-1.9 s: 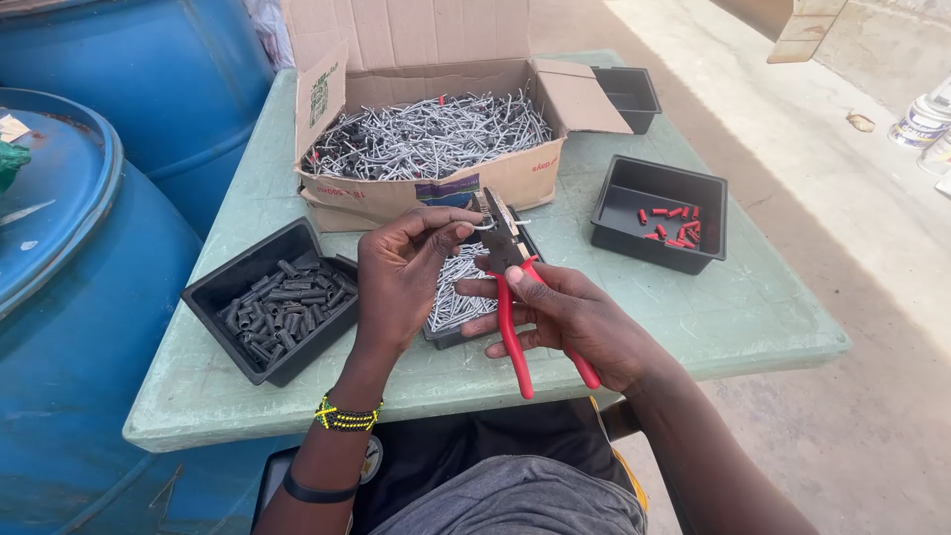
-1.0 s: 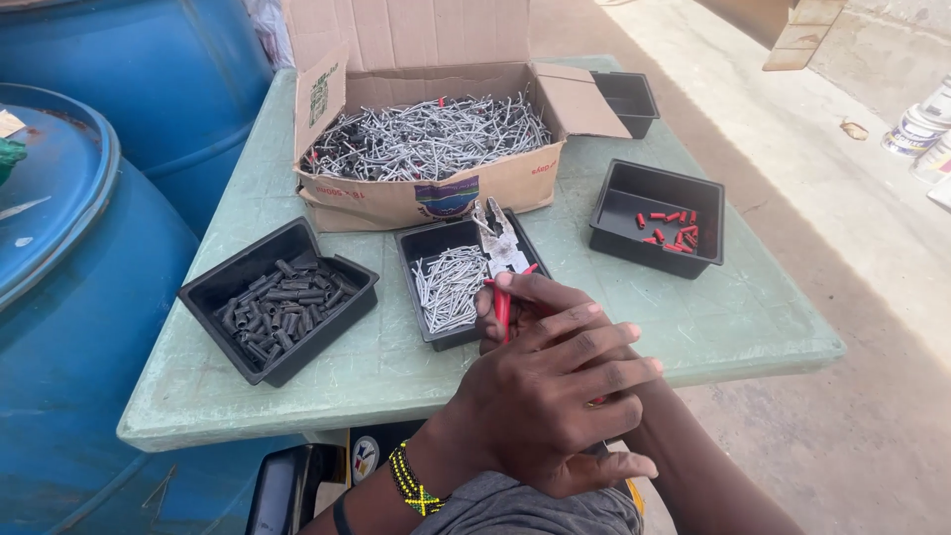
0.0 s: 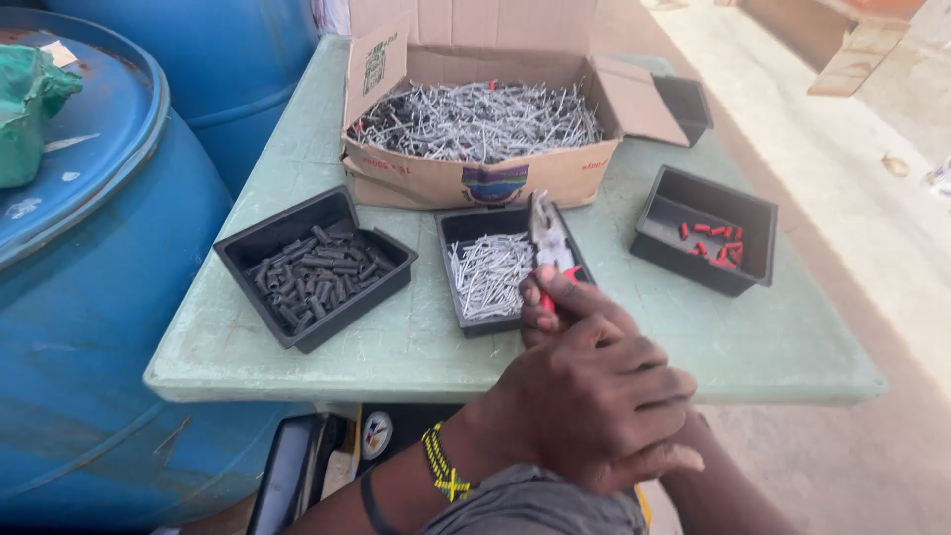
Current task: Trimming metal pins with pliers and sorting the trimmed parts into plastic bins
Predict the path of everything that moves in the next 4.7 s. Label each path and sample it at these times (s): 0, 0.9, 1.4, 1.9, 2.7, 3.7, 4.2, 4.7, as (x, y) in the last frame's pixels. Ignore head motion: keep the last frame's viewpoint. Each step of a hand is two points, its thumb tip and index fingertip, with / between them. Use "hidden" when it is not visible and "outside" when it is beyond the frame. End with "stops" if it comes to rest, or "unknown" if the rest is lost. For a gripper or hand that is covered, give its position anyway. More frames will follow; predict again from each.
red-handled pliers: (556, 270) (560, 269) (554, 269) (554, 269) (625, 230) (582, 255) (558, 275) (570, 269)
metal pin: (542, 215) (550, 222) (548, 215) (515, 203) hidden hidden hidden hidden
metal pin: hidden hidden hidden hidden hidden (525, 110) (538, 209) (555, 226)
left hand: (704, 460)/(665, 415) (523, 232)/(537, 215) (516, 211)/(508, 222) (497, 205)/(503, 229) (478, 130)/(481, 135) (507, 93)/(516, 88) (502, 200)/(513, 198) (525, 214)/(538, 220)
right hand: (543, 270)/(540, 297) (525, 286)/(498, 282) (519, 286)/(502, 277) (531, 275)/(507, 284) (621, 241)/(568, 222) (584, 270)/(537, 243) (550, 285)/(517, 263) (555, 268)/(522, 278)

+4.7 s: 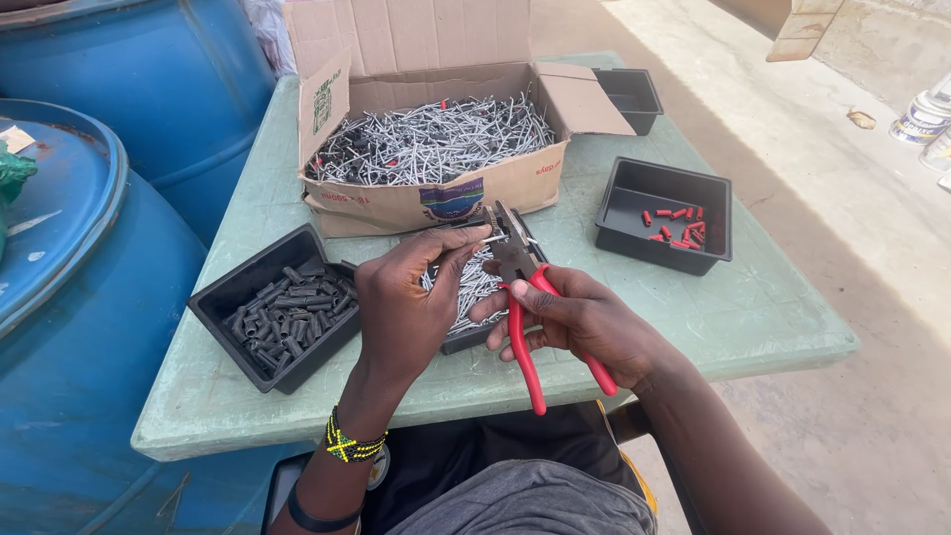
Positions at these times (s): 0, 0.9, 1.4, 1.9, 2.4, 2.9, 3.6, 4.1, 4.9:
red-handled pliers: (523, 276) (510, 283) (503, 284) (525, 276) (502, 283) (516, 280) (517, 276) (524, 273) (519, 279)
metal pin: (499, 238) (496, 246) (490, 241) (489, 241) (487, 242) (485, 243) (466, 215) (454, 217) (458, 233)
left hand: (469, 230)/(481, 235) (656, 443)/(615, 421) (637, 405)/(605, 394) (492, 265)/(518, 222) (454, 243)/(477, 234) (456, 246)/(477, 238) (451, 233)/(455, 233) (440, 233)/(440, 234) (445, 240)/(448, 239)
right hand: (505, 278)/(482, 291) (496, 290)/(497, 325) (495, 286)/(502, 306) (501, 309)/(489, 301) (499, 353)/(452, 286) (497, 303)/(483, 287) (502, 291)/(484, 300) (514, 283)/(485, 287) (520, 292)/(492, 297)

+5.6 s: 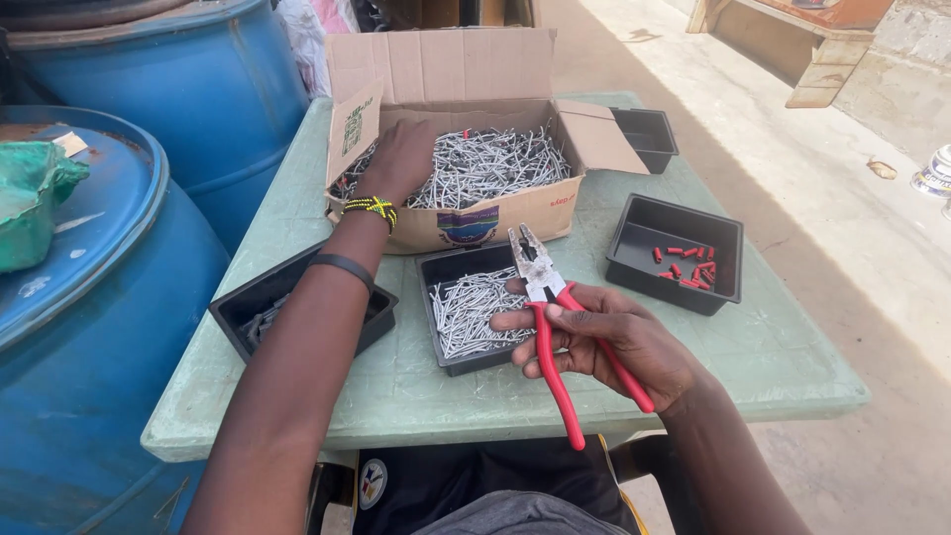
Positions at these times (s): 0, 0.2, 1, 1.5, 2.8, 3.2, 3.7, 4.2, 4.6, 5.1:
red-handled pliers: (548, 296) (556, 301) (552, 299) (552, 302) (564, 305) (550, 309) (540, 321) (544, 317) (541, 322) (535, 327)
left hand: (428, 152)/(428, 147) (425, 164)/(429, 164) (486, 207)/(507, 191) (473, 171)/(478, 162) (485, 129)/(480, 131) (463, 84)/(474, 89) (479, 150)/(468, 144) (442, 129)/(442, 122) (374, 148)/(387, 127) (378, 160)/(377, 152)
right hand: (547, 305)/(511, 309) (553, 315)/(517, 310) (554, 316)/(516, 286) (554, 316)/(516, 289) (563, 317)/(529, 295) (552, 317)/(517, 298) (540, 334)/(506, 313) (546, 332)/(511, 311) (544, 335)/(509, 316) (538, 339)/(505, 323)

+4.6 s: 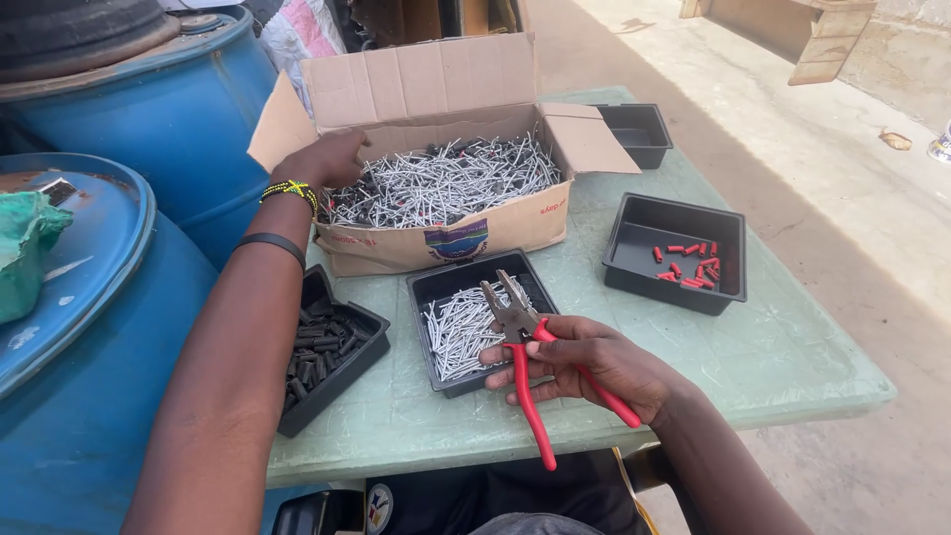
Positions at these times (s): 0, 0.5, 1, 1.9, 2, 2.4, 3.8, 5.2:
red-handled pliers: (525, 336) (519, 341) (521, 341) (514, 338) (515, 338) (515, 333) (526, 307) (476, 299)
metal pin: hidden hidden (425, 130) (719, 328) stops
metal pin: hidden hidden hidden hidden hidden (400, 129) (503, 222) (449, 262)
left hand: (357, 167)/(370, 144) (365, 177)/(364, 170) (381, 102)/(385, 119) (367, 173)/(372, 164) (367, 172)/(370, 165) (387, 130)/(386, 130) (462, 215)/(474, 209) (425, 242)/(440, 247)
right hand: (527, 350)/(493, 331) (521, 355)/(489, 338) (521, 352)/(492, 337) (517, 349)/(483, 331) (516, 348)/(484, 335) (517, 349)/(485, 331) (530, 323)/(499, 289) (508, 329)/(447, 323)

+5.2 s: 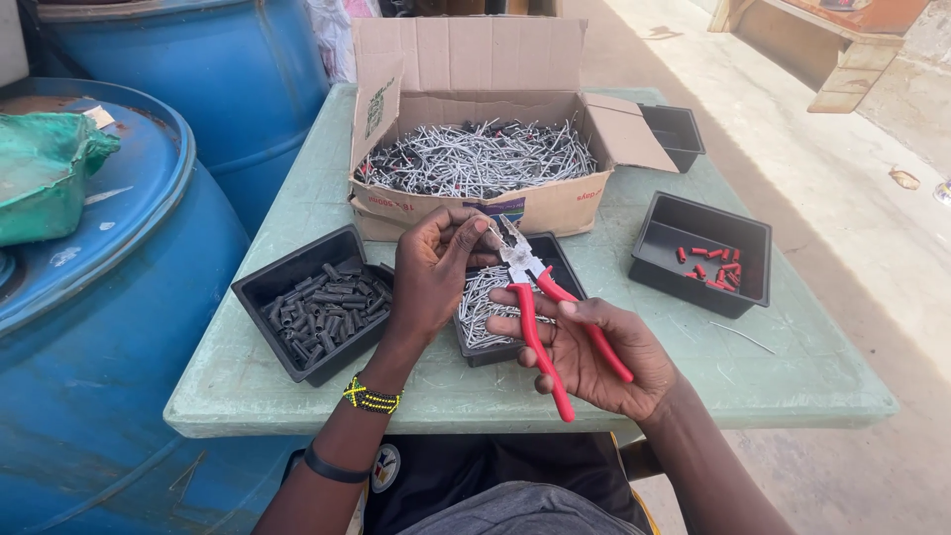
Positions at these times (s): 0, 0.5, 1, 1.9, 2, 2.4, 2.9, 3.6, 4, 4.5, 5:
red-handled pliers: (530, 278) (538, 281) (546, 288) (539, 291) (539, 291) (542, 291) (544, 292) (554, 295) (554, 301) (568, 283) (576, 286)
metal pin: (501, 239) (523, 247) (525, 254) (525, 252) (526, 251) (525, 246) (509, 230) (501, 236) (500, 254) hidden hidden
left hand: (482, 217)/(493, 224) (506, 243)/(501, 244) (504, 249)/(497, 249) (505, 246)/(497, 251) (503, 245)/(496, 253) (499, 236)/(493, 246) (491, 228)/(485, 238) (489, 230)/(481, 241) (500, 250)/(492, 261) (496, 252)/(501, 260) (457, 164)/(483, 150)
right hand: (564, 309)/(494, 298) (534, 305)/(505, 303) (533, 302)/(515, 325) (528, 308)/(489, 310) (539, 305)/(489, 305) (530, 312)/(501, 297) (544, 305)/(502, 326) (537, 321)/(542, 345) (542, 334)/(545, 353) (579, 291)/(518, 306) (591, 292)/(532, 304)

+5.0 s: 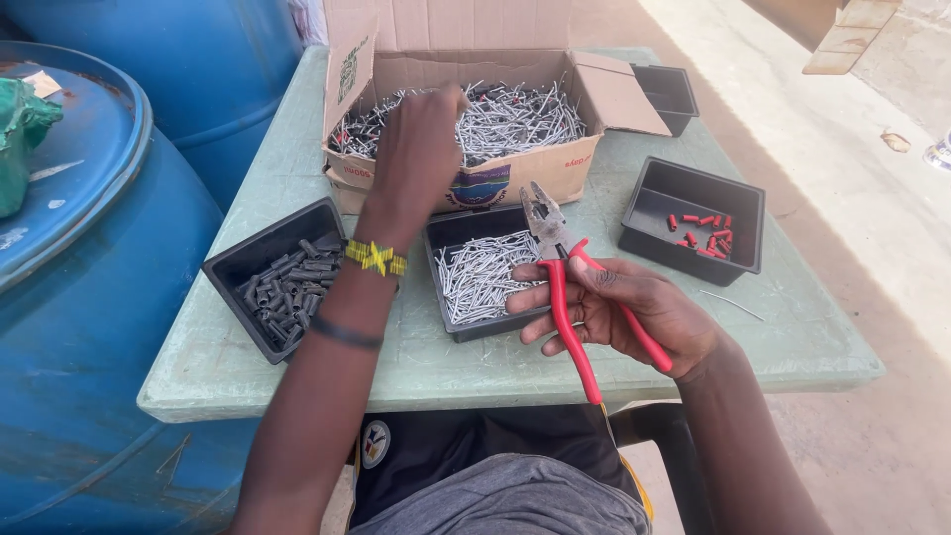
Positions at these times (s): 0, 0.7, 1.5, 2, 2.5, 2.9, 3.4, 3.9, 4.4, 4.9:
red-handled pliers: (562, 254) (554, 262) (532, 272) (544, 260) (525, 259) (515, 259) (518, 252) (532, 239) (516, 242) (508, 185)
metal pin: hidden (456, 77) (521, 214) (532, 218) (495, 211) (488, 207) (485, 193) (513, 181) (494, 186) (494, 134)
left hand: (437, 127)/(465, 112) (414, 87)/(409, 121) (472, 218)/(480, 210) (528, 240)/(523, 200) (642, 411)/(623, 379) (625, 399)/(602, 383) (642, 443)/(627, 399) (646, 451)/(605, 405) (657, 432)/(595, 387) (646, 351)/(580, 339)
right hand: (577, 261)/(516, 275) (562, 270)/(504, 283) (536, 284)/(494, 284) (535, 280)/(520, 298) (547, 266)/(529, 281) (527, 267)/(513, 288) (519, 255)/(513, 284) (534, 235)/(523, 274) (494, 238)/(524, 276) (496, 188)/(519, 235)

